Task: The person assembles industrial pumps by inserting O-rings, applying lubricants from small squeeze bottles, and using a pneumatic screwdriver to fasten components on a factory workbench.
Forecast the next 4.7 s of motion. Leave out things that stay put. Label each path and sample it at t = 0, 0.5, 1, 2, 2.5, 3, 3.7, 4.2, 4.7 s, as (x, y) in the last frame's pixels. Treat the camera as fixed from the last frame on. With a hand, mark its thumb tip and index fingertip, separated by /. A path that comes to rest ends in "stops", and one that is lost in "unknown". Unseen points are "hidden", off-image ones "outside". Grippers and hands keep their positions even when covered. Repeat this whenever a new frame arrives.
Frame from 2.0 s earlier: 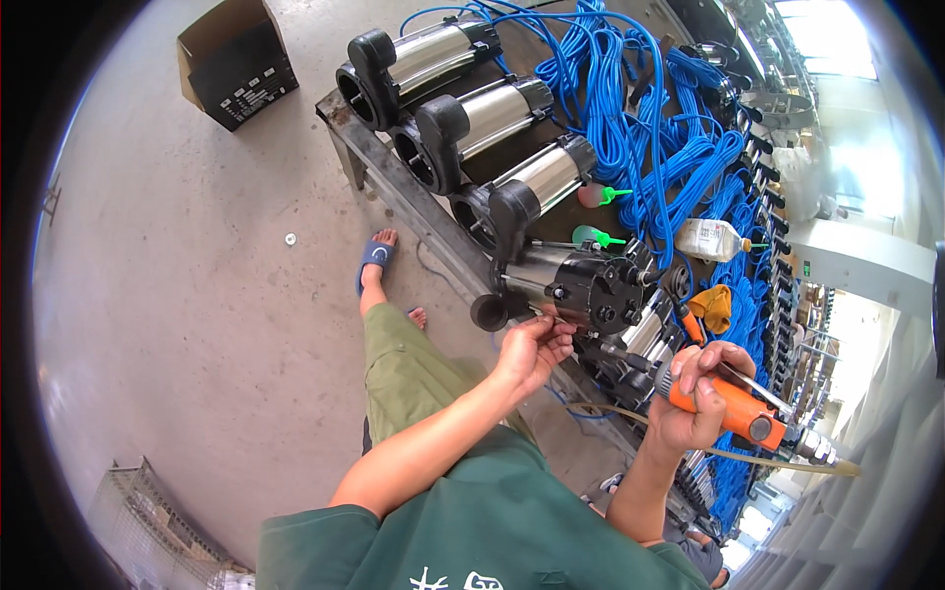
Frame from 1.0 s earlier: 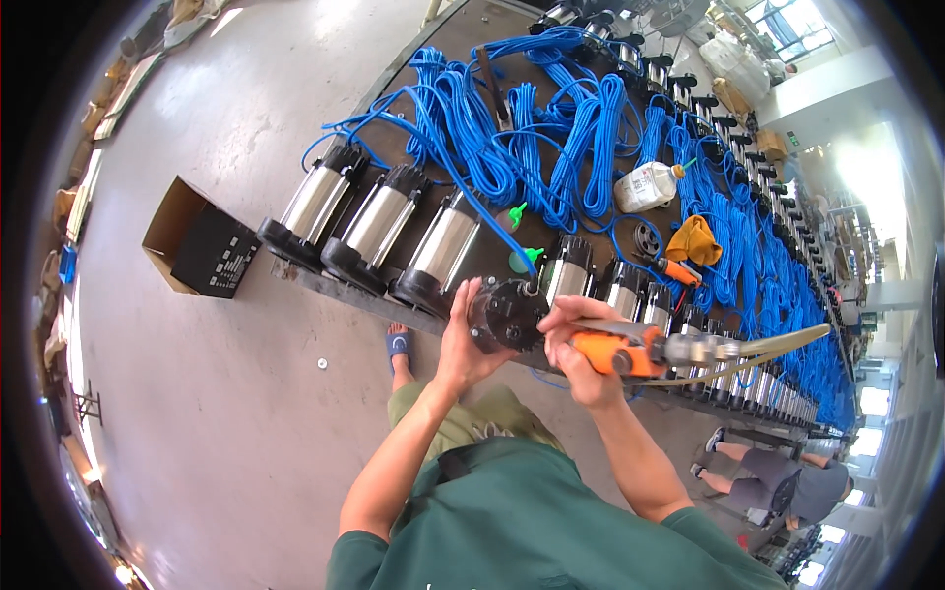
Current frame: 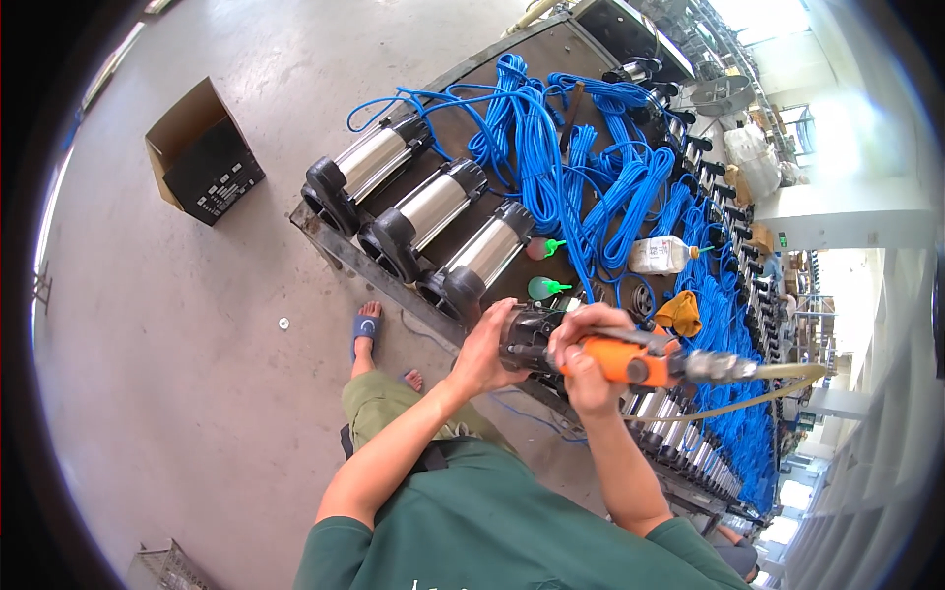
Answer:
steel pump with black cap and blue cable: (529, 336) (507, 328) (488, 320) (513, 337) (551, 339) (555, 302) (543, 340) (536, 356) (545, 335)
orange pneumatic screwdriver with air hose: (623, 360) (587, 347) (642, 336) (636, 386) (648, 382) stops
small bluish squeeze bottle with green nozzle: (543, 288) (543, 288) (543, 288) (543, 288) (543, 288) (543, 288) (543, 288) (533, 273) (542, 262)
left hand: (525, 369)/(511, 299) (485, 344)/(474, 318) (486, 353)/(468, 295) (508, 370)/(497, 304) (525, 375)/(511, 297) (533, 287)/(525, 277) (510, 363)/(513, 300) (506, 379)/(504, 312) (501, 364)/(483, 313)
right hand: (570, 344)/(578, 315) (542, 346)/(552, 324) (606, 320)/(616, 309) (651, 370)/(640, 371) (569, 366)/(569, 344) (559, 305)/(552, 310) (595, 321)/(596, 308) (521, 278)/(537, 241) (534, 245)/(546, 235)

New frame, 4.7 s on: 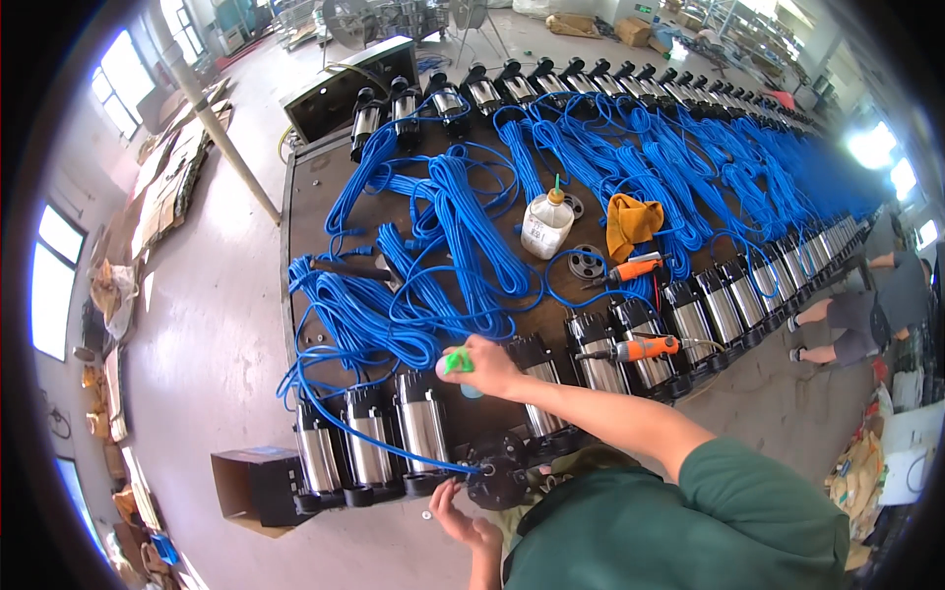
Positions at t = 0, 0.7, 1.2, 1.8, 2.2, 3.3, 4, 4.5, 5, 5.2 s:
orange pneumatic screwdriver with air hose: (645, 348) (645, 348) (645, 348) (696, 337) (798, 431) (803, 502) (871, 427) (875, 417) (887, 405) (895, 392)
small reddish squeeze bottle with green nozzle: (450, 366) (390, 208) (379, 212) (379, 212) (379, 212) hidden hidden hidden hidden hidden
small bluish squeeze bottle with green nozzle: (468, 376) (401, 207) (398, 217) (398, 217) (398, 217) hidden hidden hidden hidden hidden
left hand: (479, 519)/(450, 485) (297, 499)/(296, 496) (415, 392)/(415, 378) (618, 336)/(610, 331) (623, 278)/(616, 263) (800, 490)/(808, 485) (867, 423)/(869, 417) (870, 419)/(871, 416) (887, 407)/(887, 401) (894, 396)/(893, 390)
right hand: (446, 379)/(449, 354) (385, 212)/(393, 196) (525, 269)/(533, 255) (724, 353)/(732, 347) (811, 457)/(808, 467) (813, 511)/(801, 524) unknown

